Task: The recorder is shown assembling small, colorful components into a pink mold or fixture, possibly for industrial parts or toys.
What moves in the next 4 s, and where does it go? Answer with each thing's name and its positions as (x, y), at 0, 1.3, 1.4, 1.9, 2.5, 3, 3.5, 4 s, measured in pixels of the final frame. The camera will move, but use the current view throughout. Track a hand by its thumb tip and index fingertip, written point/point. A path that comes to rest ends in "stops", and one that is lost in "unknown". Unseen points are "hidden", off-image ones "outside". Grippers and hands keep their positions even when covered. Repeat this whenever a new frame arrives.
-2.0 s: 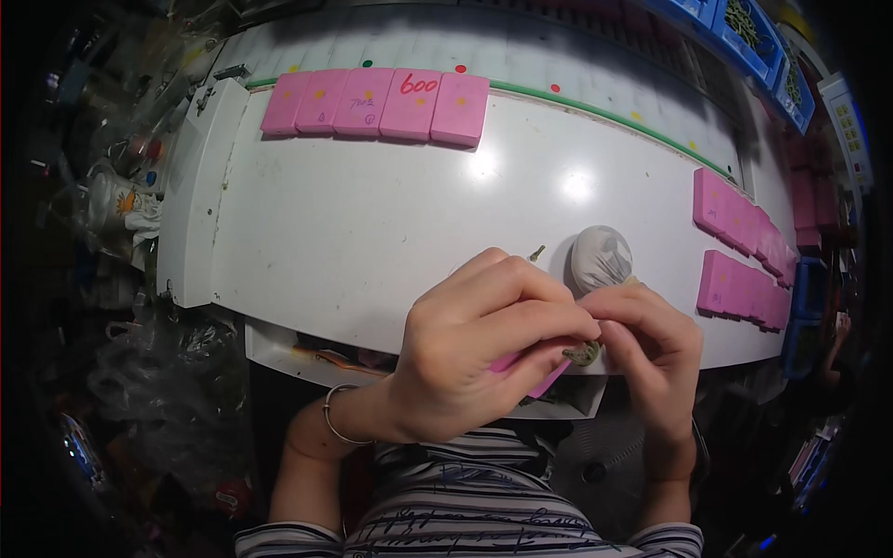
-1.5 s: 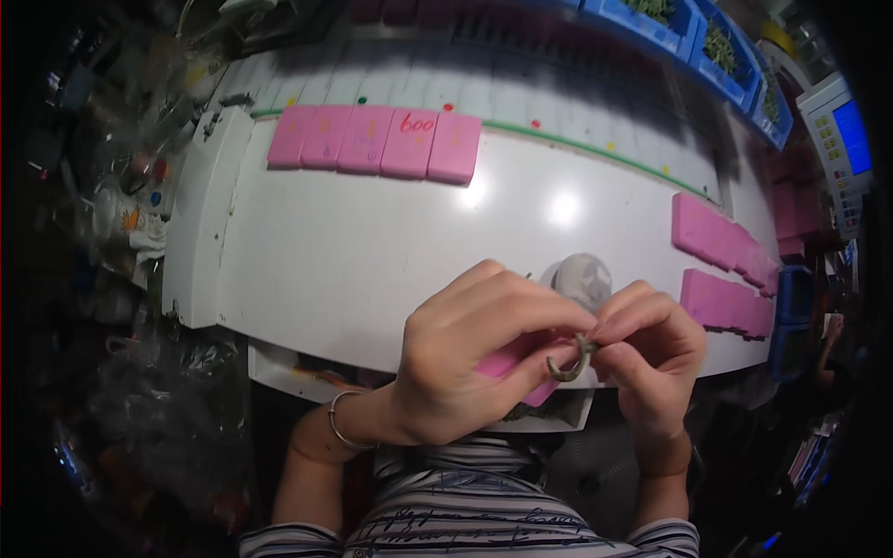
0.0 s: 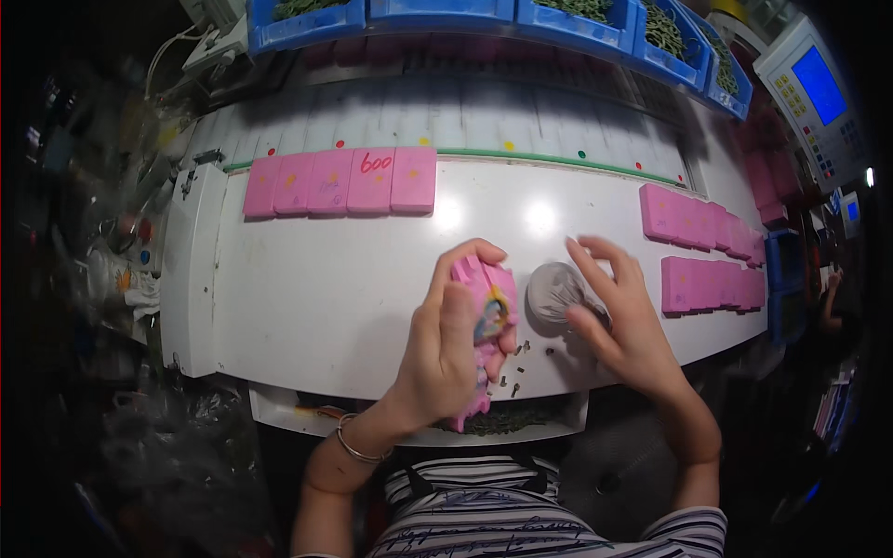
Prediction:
pink rubber mold with blue-stained cavity: (483, 328) (491, 321) (480, 325) (476, 299) (470, 281) (469, 291) (528, 351) (506, 329)
tied white cloth powder pouch: (558, 296) (521, 293) (511, 285) (555, 304) (494, 336) (527, 310) (501, 330) (501, 330)
left hand: (456, 279)/(503, 263) (452, 251)/(488, 235) (450, 252)/(485, 231) (441, 256)/(470, 223) (444, 260)/(450, 218) (409, 237)/(476, 252) (438, 329)/(540, 314) (523, 362)/(507, 303)
right hand: (576, 302)/(568, 250) (570, 337)/(559, 281) (543, 347)/(522, 295) (580, 362)/(580, 283) (538, 386)/(528, 317) (566, 363)/(536, 308) (555, 354)/(563, 336) (519, 348)/(529, 313)

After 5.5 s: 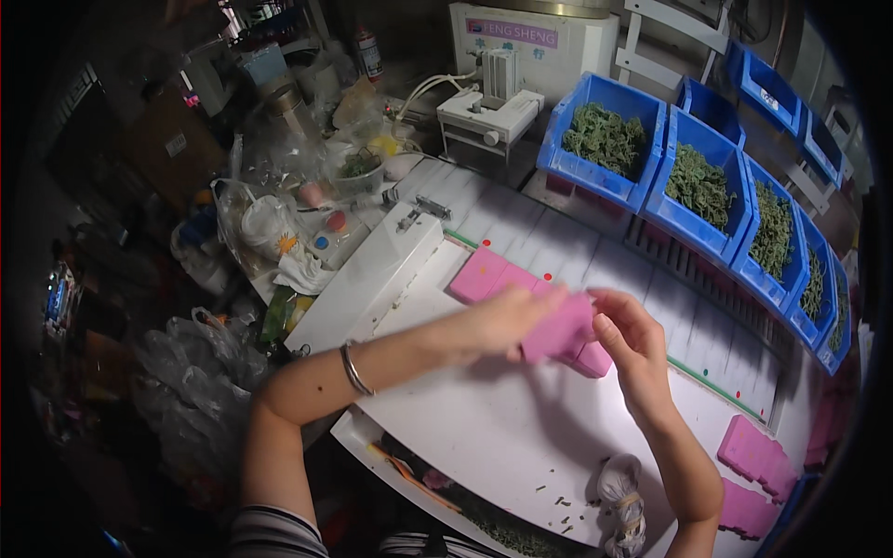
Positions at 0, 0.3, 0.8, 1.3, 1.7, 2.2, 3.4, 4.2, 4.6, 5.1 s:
pink rubber mold with blue-stained cavity: (558, 326) (471, 167) hidden hidden hidden hidden hidden hidden hidden hidden
pink rubber mold with yellow-stained cavity: (593, 359) (595, 353) (627, 367) (624, 447) (595, 484) (592, 495) (590, 490) (578, 521) (583, 515) (566, 527)
green wax ring: hidden hidden hidden hidden (609, 458) (611, 477) (602, 480) (615, 487) (602, 484) (586, 509)
left hand: (557, 276)/(559, 321) (483, 185)/(459, 184) (616, 334)/(609, 312) (614, 423)/(631, 442) (600, 424)/(624, 457) (611, 445)/(611, 493) (600, 434)/(622, 452) (600, 464)/(614, 476) (605, 499)/(610, 491) (585, 515)/(599, 507)
right hand: (590, 327)/(588, 310) (584, 384)/(602, 326) (608, 399)/(660, 324) (611, 480)/(665, 437) (622, 497)/(631, 478) (653, 476)/(653, 457) (611, 483)/(620, 477) (625, 497)/(638, 474) (619, 501)/(640, 488) (608, 518)/(603, 519)

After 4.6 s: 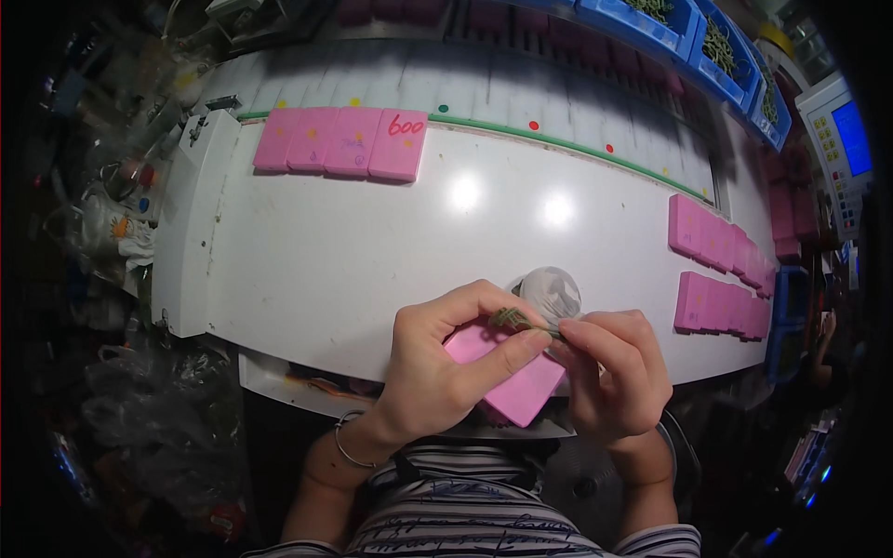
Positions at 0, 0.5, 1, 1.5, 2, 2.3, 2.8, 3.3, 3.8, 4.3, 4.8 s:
pink rubber mold with yellow-stained cavity: (511, 374) (497, 397) (474, 379) (486, 390) (494, 375) (499, 365) (469, 317) (472, 356) (499, 341) (502, 314) (494, 307)
tied white cloth powder pouch: (550, 296) (550, 296) (550, 296) (550, 296) (550, 296) (550, 296) (550, 296) (550, 296) (550, 296) (544, 283) (569, 270)
green wax ring: (516, 322) (514, 363) (489, 331) (505, 359) (516, 369) (533, 347) hidden hidden hidden hidden hidden
left hand: (532, 341)/(535, 328) (518, 372)/(528, 356) (501, 357)/(504, 346) (511, 368)/(519, 352) (499, 359)/(522, 345) (511, 334)/(531, 319) (454, 261)/(476, 238) (382, 226)/(503, 225) (483, 261)/(532, 266) (484, 238)/(524, 239) (470, 229)/(511, 233)
right hand: (557, 338)/(571, 313) (551, 367)/(548, 370) (532, 365)/(540, 341) (549, 363)/(541, 368) (545, 358)/(536, 340) (565, 343)/(562, 322) outside (516, 325)/(492, 300) (575, 293)/(562, 268) (566, 357)/(560, 289) (555, 343)/(559, 272)

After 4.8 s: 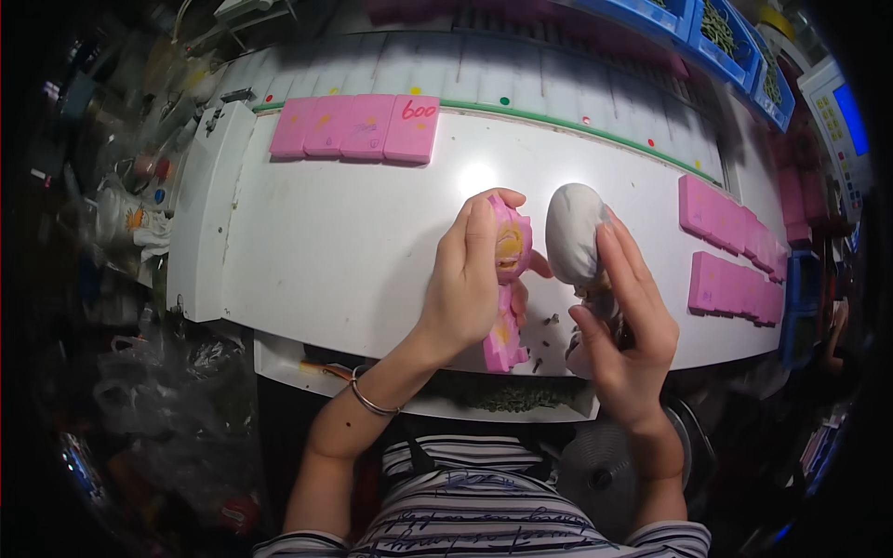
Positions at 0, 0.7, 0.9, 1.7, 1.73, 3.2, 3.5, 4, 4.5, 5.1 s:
pink rubber mold with yellow-stained cavity: (507, 282) (498, 316) (493, 300) (533, 328) (536, 328) (265, 35) (259, 39) (235, 36) hidden hidden
pink rubber mold marked 600: (412, 128) (412, 128) (412, 128) (412, 128) (412, 128) (413, 135) (413, 133) (507, 174) (535, 236) (530, 297)
tied white cloth powder pouch: (578, 240) (538, 273) (566, 277) stops
green wax ring: hidden hidden hidden hidden hidden hidden hidden hidden (529, 230) (544, 256)
left hand: (481, 204)/(521, 210) (484, 212)/(521, 215) (472, 211)/(503, 194) (460, 254)/(545, 278) (463, 263)/(547, 285) (289, 57)/(273, 50) (280, 52)/(261, 51) (507, 163)/(530, 202) (500, 200)/(551, 220) (518, 220)/(558, 277)
right hand: (568, 317)/(568, 240) (563, 332)/(530, 285) (584, 342)/(577, 274) (562, 353)/(565, 333) (566, 350)/(570, 331) (437, 179)/(424, 107) (435, 170)/(427, 94) (491, 246)/(527, 104) (568, 291)/(581, 215) (583, 240)/(574, 218)

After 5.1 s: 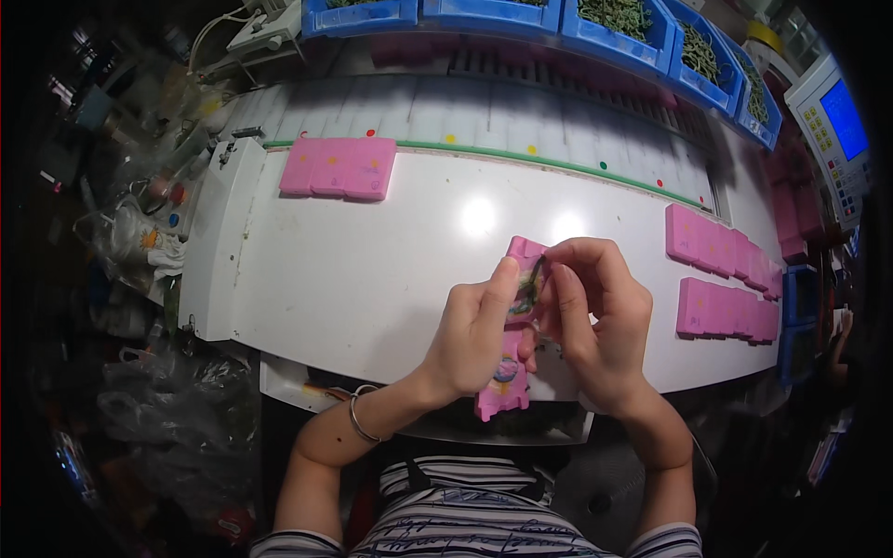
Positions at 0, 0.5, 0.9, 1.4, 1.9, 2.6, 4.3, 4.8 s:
pink rubber mold marked 600: (512, 328) (503, 332) (490, 336) (500, 366) (499, 369) (488, 384) (494, 326) (558, 330)
green wax ring: (527, 290) (521, 307) (538, 315) (525, 311) (515, 337) (498, 339) outside hidden
left hand: (501, 258)/(542, 309) (502, 262)/(526, 323) (491, 257)/(530, 328) (529, 340)/(531, 329) (527, 356)/(529, 345) (514, 361)/(509, 357) (447, 258)/(488, 245) (484, 347)/(530, 204)
right hand: (561, 275)/(553, 255) (529, 308)/(538, 298) (544, 311)/(539, 311) (549, 352)/(545, 310) (555, 360)/(561, 341) (537, 381)/(543, 343) outside (594, 231)/(539, 286)

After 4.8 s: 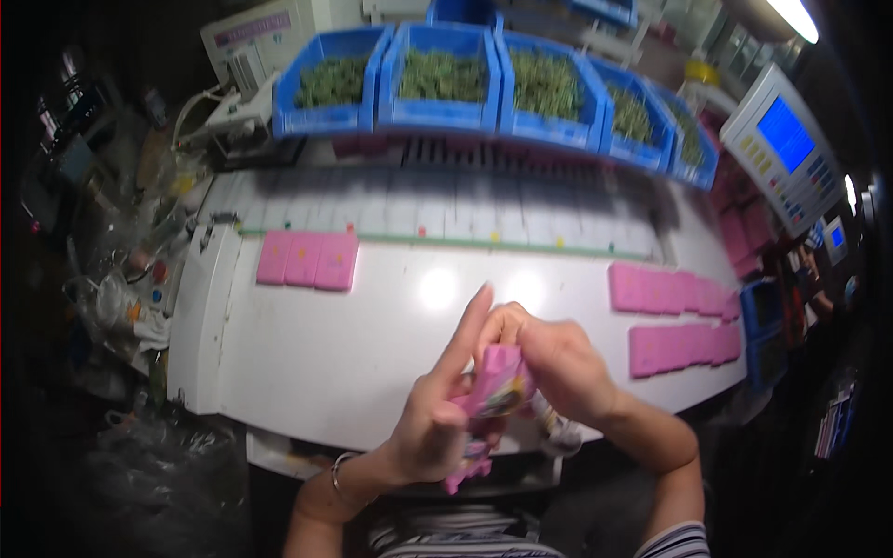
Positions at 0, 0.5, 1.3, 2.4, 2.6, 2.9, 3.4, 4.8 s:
pink rubber mold marked 600: (488, 405) (448, 397) (453, 386) (445, 368) (447, 376) (476, 410) (487, 407) (236, 182)
tied white cloth powder pouch: (555, 423) (502, 386) (500, 356) (470, 410) (472, 405) (485, 391) stops
left hand: (438, 420)/(475, 298) (415, 349)/(455, 340) (426, 340)/(456, 327) (434, 380)/(423, 307) (433, 358)/(439, 323) (424, 366)/(482, 374) (457, 427)/(487, 390) (293, 182)/(266, 167)
right hand: (524, 322)/(485, 366) (535, 426)/(517, 366) (529, 408)/(510, 350) (516, 454)/(479, 410) (519, 451)/(485, 403) (503, 443)/(497, 410) (501, 420)/(508, 384) (359, 288)/(354, 224)

